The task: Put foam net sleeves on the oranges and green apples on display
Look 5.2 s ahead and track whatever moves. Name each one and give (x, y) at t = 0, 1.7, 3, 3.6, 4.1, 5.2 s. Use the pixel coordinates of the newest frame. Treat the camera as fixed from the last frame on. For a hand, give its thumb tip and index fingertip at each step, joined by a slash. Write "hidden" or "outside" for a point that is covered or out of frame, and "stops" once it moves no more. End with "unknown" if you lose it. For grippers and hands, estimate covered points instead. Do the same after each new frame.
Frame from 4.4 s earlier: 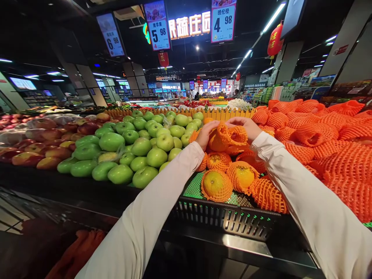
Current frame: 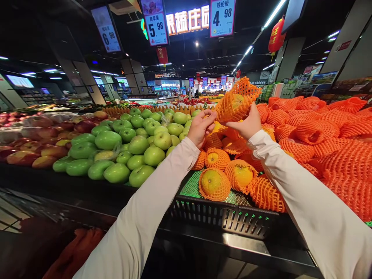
orange: (234, 108) (213, 110) (217, 121) (219, 119) (223, 119) (186, 177)
orange foam net sleeve: (238, 102) (214, 107) (217, 124) (217, 120) (224, 118) (186, 180)
left hand: (220, 111)/(212, 115) (207, 109)/(215, 114) (199, 115)/(217, 116) (204, 116)/(215, 117) (199, 119)/(197, 132) (197, 125)/(194, 130)
right hand: (221, 123)/(235, 99) (219, 120)/(228, 125) (221, 117)/(227, 122) (214, 126)/(221, 101) (212, 129)/(221, 102) (202, 140)/(199, 131)

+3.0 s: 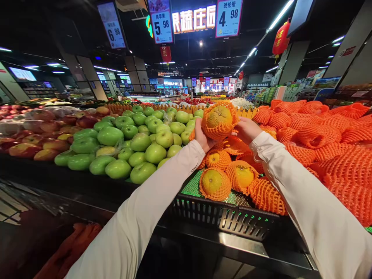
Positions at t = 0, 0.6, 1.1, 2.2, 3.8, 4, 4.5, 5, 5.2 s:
orange: (220, 121) (222, 120) (226, 120) (187, 176) stops
orange foam net sleeve: (220, 124) (220, 121) (227, 118) (187, 179) stops
left hand: (202, 115)/(220, 116) (207, 116)/(218, 117) (202, 119)/(199, 132) (200, 124)/(196, 129) (213, 125)/(204, 124) (207, 121)/(198, 122) (210, 126)/(202, 126) stops
right hand: (224, 117)/(230, 123) (217, 126)/(225, 102) (215, 129)/(225, 103) (204, 140)/(202, 130) (222, 132)/(220, 119) (229, 138)/(228, 129) (232, 157)/(228, 139) (231, 156)/(233, 145) (229, 145)/(235, 134)

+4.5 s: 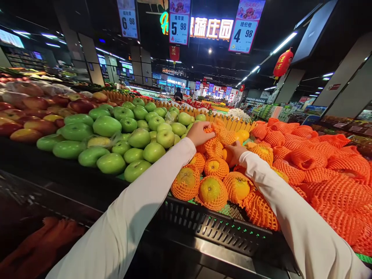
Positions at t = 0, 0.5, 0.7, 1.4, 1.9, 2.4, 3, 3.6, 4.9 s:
orange: (228, 155) (229, 156) (232, 148) (240, 134) (231, 154) (229, 157) (231, 160) stops
orange foam net sleeve: (220, 133) (222, 134) (219, 132) (216, 133) (215, 131) (213, 137) (221, 139) (225, 140) (227, 145)
left hand: (213, 134)/(206, 132) (213, 133)/(206, 132) (212, 132)/(205, 131) (212, 132)/(205, 131) (213, 134)/(208, 129) (214, 132)/(204, 134) (215, 141)/(216, 133) (215, 138)/(211, 138) (222, 148)/(217, 142)
right hand: (229, 167)/(227, 148) (228, 166)/(231, 155) (228, 155)/(235, 145) (234, 134)/(242, 126) (229, 164)/(231, 148) (231, 167)/(229, 151) (224, 145)/(225, 129) (232, 137)/(238, 136) (228, 137)/(233, 135)

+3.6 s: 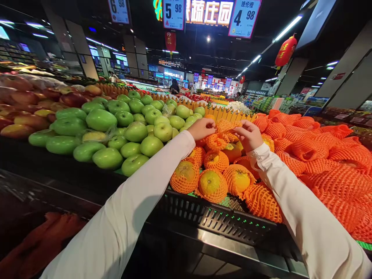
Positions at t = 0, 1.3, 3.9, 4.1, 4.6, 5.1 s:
orange: (232, 152) (232, 152) (215, 142) (216, 141) (217, 139) (219, 141)
orange foam net sleeve: (225, 132) (226, 138) (232, 139) (233, 137) (229, 134) (226, 135)
left hand: (214, 131)/(210, 130) (222, 141)/(216, 135) (223, 133)/(222, 130) (225, 127)/(225, 131) (215, 125)/(217, 125) (213, 126)/(212, 123)
right hand: (231, 129)/(238, 127) (228, 129)/(233, 127) (226, 129)/(230, 137) (231, 126)/(235, 129) (239, 121)/(234, 126) (228, 134)/(229, 131)

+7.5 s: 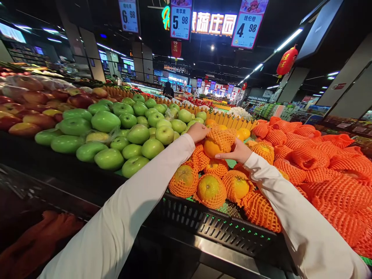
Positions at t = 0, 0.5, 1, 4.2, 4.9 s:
orange: (217, 144) (231, 132) (235, 129) (227, 133) (221, 125)
orange foam net sleeve: (221, 139) (229, 130) (232, 127) (230, 133) (221, 125)
left hand: (215, 131)/(205, 135) (223, 119)/(217, 124) (223, 123)/(220, 124) (221, 121)/(225, 126) (211, 110)/(224, 121)
right hand: (216, 157)/(215, 140) (223, 144)/(231, 123) (227, 140)/(243, 115) (249, 124)/(243, 130) (236, 134)/(232, 135)

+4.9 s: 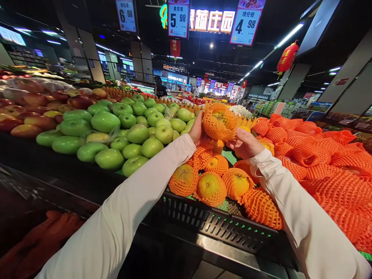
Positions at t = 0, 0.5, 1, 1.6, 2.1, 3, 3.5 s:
orange: (220, 122) (223, 125) (231, 134) (232, 133) (229, 134) (233, 132) (220, 137)
orange foam net sleeve: (220, 122) (227, 125) (231, 132) (230, 131) (228, 134) (232, 134) (220, 140)
left hand: (210, 108)/(223, 119) (217, 113)/(226, 124) (220, 129)/(220, 126) (220, 125)/(211, 122) (224, 124)/(216, 118) (223, 126)/(219, 126) (229, 129)/(225, 133)
right hand: (235, 132)/(231, 132) (243, 121)/(234, 123) unknown

